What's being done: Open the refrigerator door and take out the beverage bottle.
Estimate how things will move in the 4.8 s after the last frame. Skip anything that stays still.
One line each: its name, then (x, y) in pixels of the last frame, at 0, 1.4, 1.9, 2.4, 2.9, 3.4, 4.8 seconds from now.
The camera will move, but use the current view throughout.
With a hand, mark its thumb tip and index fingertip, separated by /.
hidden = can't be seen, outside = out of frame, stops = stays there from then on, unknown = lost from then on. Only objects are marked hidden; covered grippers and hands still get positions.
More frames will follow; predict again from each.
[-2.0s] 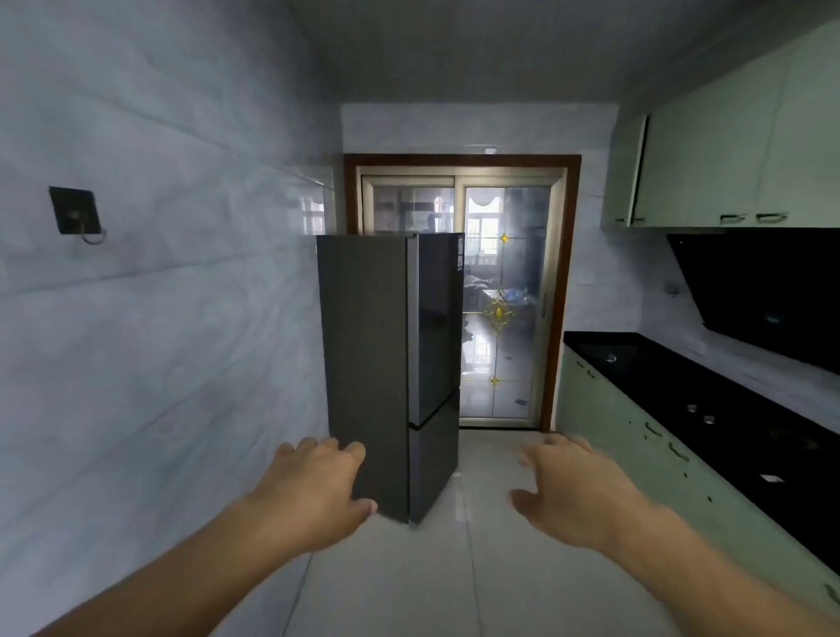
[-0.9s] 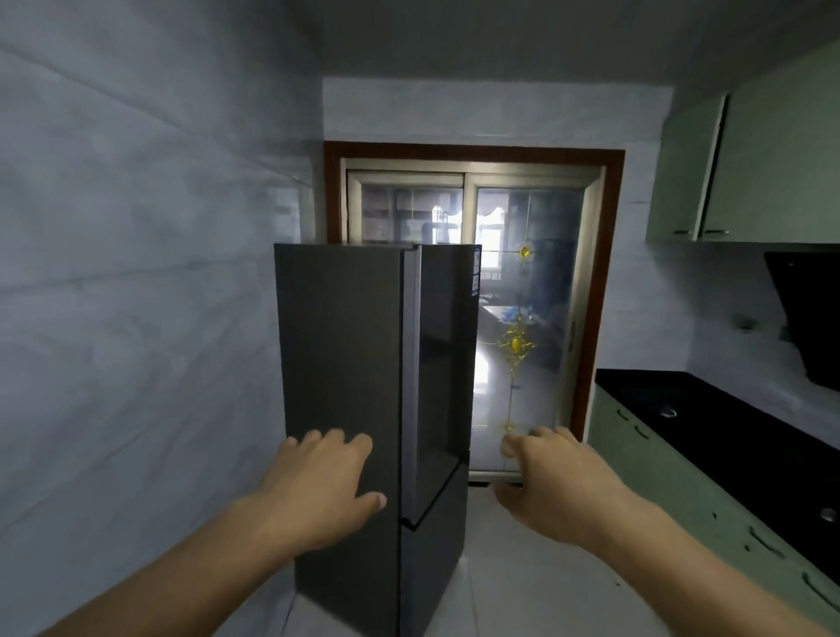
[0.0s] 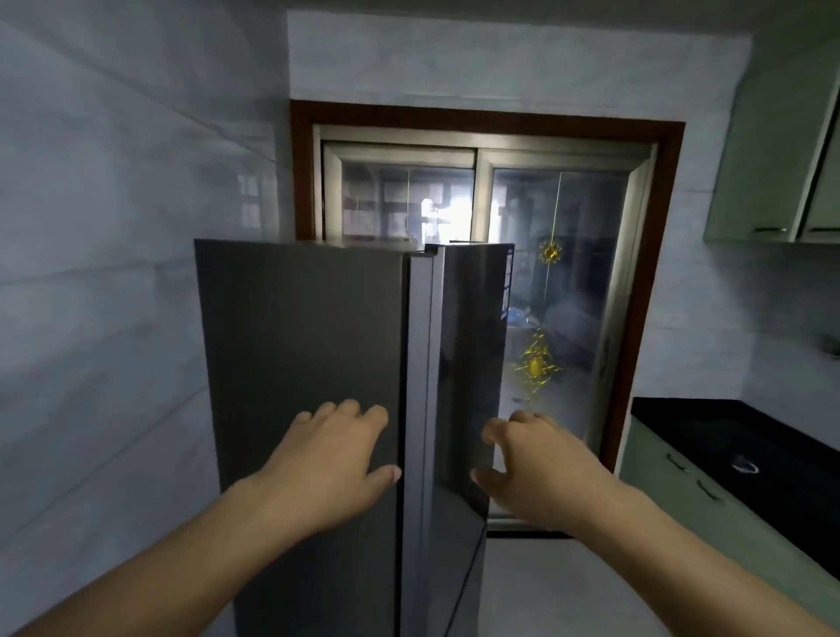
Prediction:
upper refrigerator door: (462, 440) (459, 406) (513, 414) (560, 409) (591, 392) (591, 375) (587, 348)
left hand: (404, 462)/(387, 421) (403, 322)/(404, 271) (407, 300)/(404, 260) (408, 297)/(402, 250) (419, 276)/(404, 253) (418, 274)/(401, 250) unknown
right hand: (465, 468)/(480, 443) (425, 343)/(409, 312) (493, 354)/(494, 328) (515, 357)/(525, 339) (531, 338)/(530, 324) (502, 326)/(515, 310) (536, 326)/(548, 317)

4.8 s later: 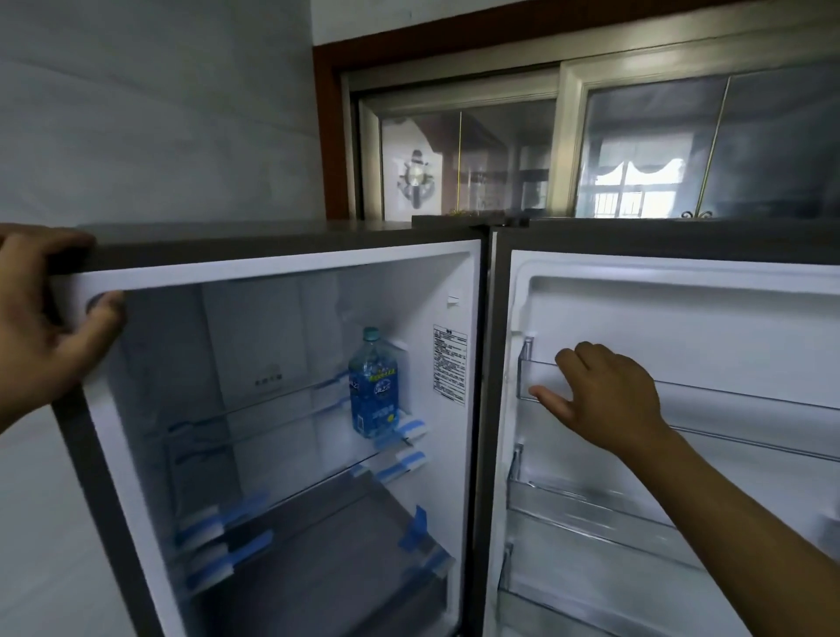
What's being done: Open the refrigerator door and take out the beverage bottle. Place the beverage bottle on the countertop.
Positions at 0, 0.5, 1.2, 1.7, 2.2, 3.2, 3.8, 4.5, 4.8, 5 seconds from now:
upper refrigerator door: (669, 453) (654, 442) (662, 463) stops
blue beverage bottle: (374, 386) (374, 386) (375, 383) (367, 395) (340, 439) hidden hidden hidden hidden hidden
right hand: (541, 389)/(573, 373) (527, 376)/(554, 365) (348, 393)/(387, 367) (343, 406)/(375, 377) (312, 460)/(350, 401) unknown

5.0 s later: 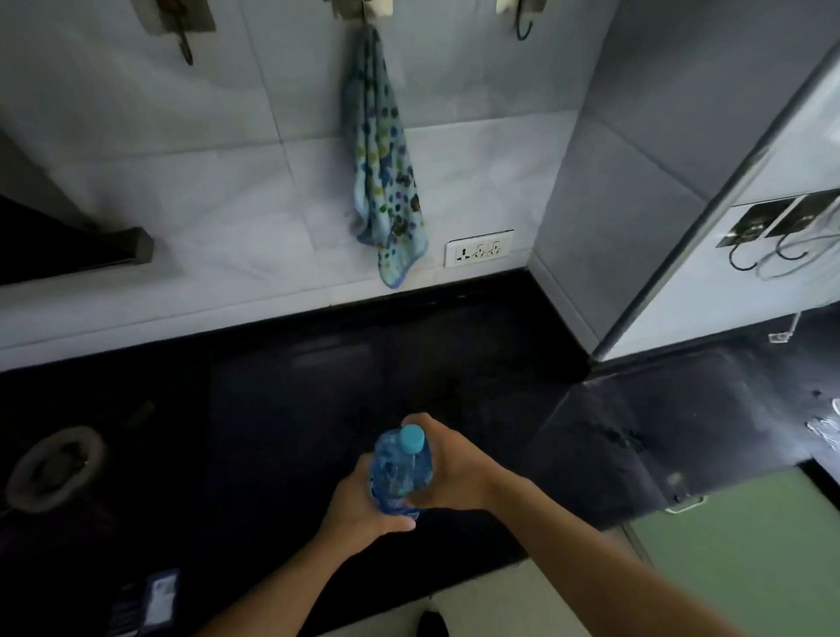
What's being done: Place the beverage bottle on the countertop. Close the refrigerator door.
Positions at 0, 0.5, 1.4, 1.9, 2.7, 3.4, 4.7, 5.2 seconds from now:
light blue bottle cap: (412, 439) (398, 451) hidden hidden hidden hidden hidden hidden

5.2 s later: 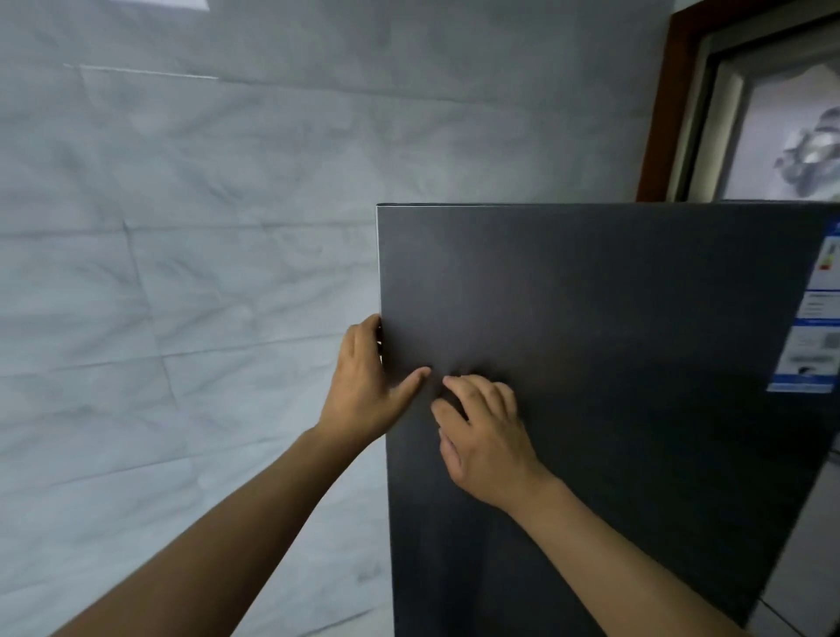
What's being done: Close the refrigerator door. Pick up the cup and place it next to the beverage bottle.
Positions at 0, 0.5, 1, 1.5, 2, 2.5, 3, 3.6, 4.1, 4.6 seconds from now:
upper refrigerator door: (591, 433) (575, 416) (575, 416) (575, 416) hidden hidden hidden hidden hidden hidden
left hand: (427, 370)/(385, 320) (410, 390)/(383, 355) outside/(434, 591) unknown
right hand: (447, 435)/(437, 406) (449, 437)/(452, 407) outside unknown

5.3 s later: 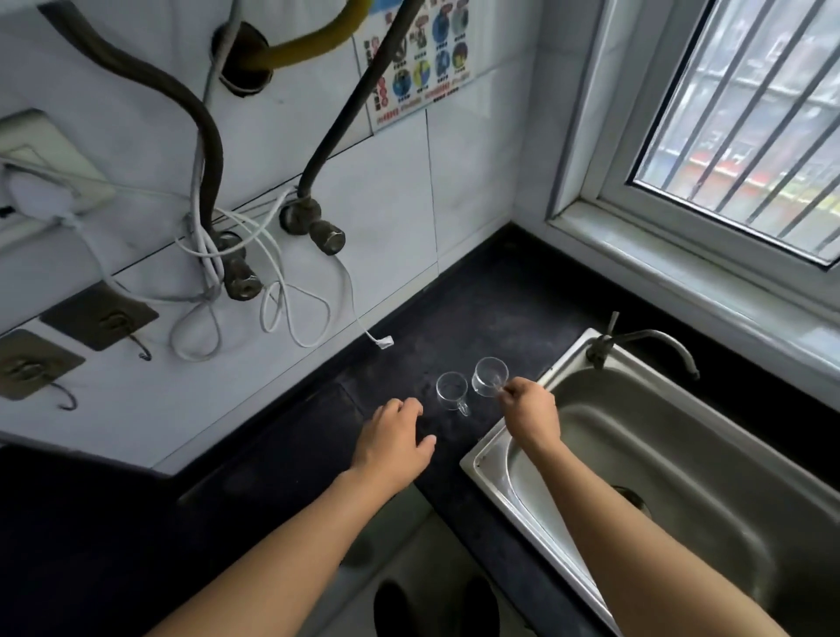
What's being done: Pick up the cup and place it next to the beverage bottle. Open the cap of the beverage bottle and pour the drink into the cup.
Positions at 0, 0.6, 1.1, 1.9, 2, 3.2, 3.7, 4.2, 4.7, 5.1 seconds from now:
small clear glass cup: (490, 377) (441, 413) (260, 515) outside outside outside outside stops
left hand: (431, 433)/(418, 412) (409, 401)/(432, 419) (212, 527)/(255, 529) outside outside outside outside outside outside outside
right hand: (501, 394)/(503, 405) (456, 438)/(469, 453) (278, 535)/(292, 549) outside outside outside outside outside outside unknown

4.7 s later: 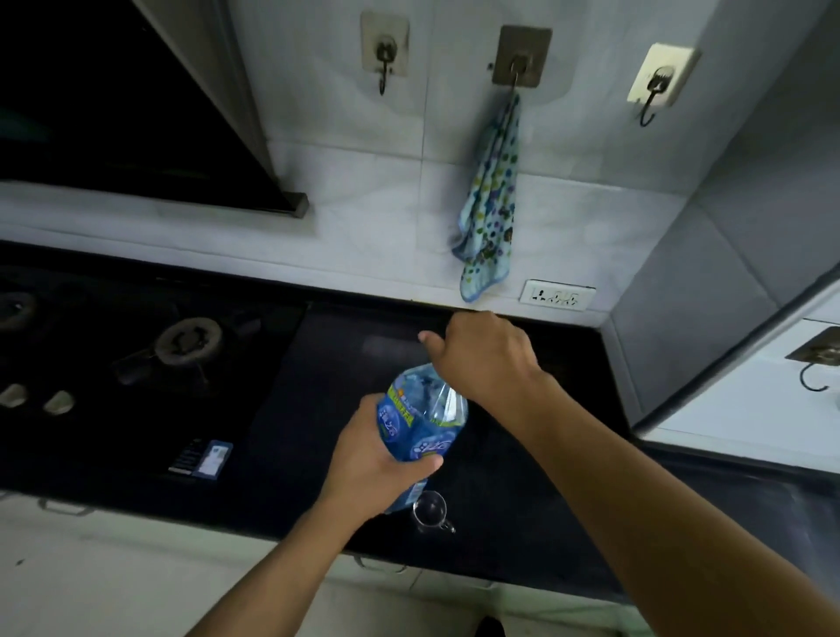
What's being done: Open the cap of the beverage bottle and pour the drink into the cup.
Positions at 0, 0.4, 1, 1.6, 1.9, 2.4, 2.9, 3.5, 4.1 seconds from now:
blue beverage bottle: (417, 427) (397, 447) (395, 441) (402, 465) (396, 476) (391, 506) (381, 513) (376, 523) (372, 527)
light blue bottle cap: (422, 370) (433, 338) (443, 370) (448, 407) (450, 423) (449, 463) hidden hidden (527, 547)
left hand: (442, 467)/(411, 406) (415, 490)/(410, 393) (411, 489)/(390, 414) (412, 519)/(396, 441) (408, 531)/(390, 453) (399, 559)/(385, 484) (380, 564)/(366, 496) (373, 570)/(356, 510) (371, 572)/(354, 509)
right hand: (421, 326)/(450, 342) (388, 322)/(428, 346) (415, 360)/(443, 374) (429, 396)/(455, 402) (423, 415)/(442, 427) (406, 457)/(422, 444) (466, 436)/(474, 454) (518, 523)/(528, 523) (511, 552)/(526, 528)

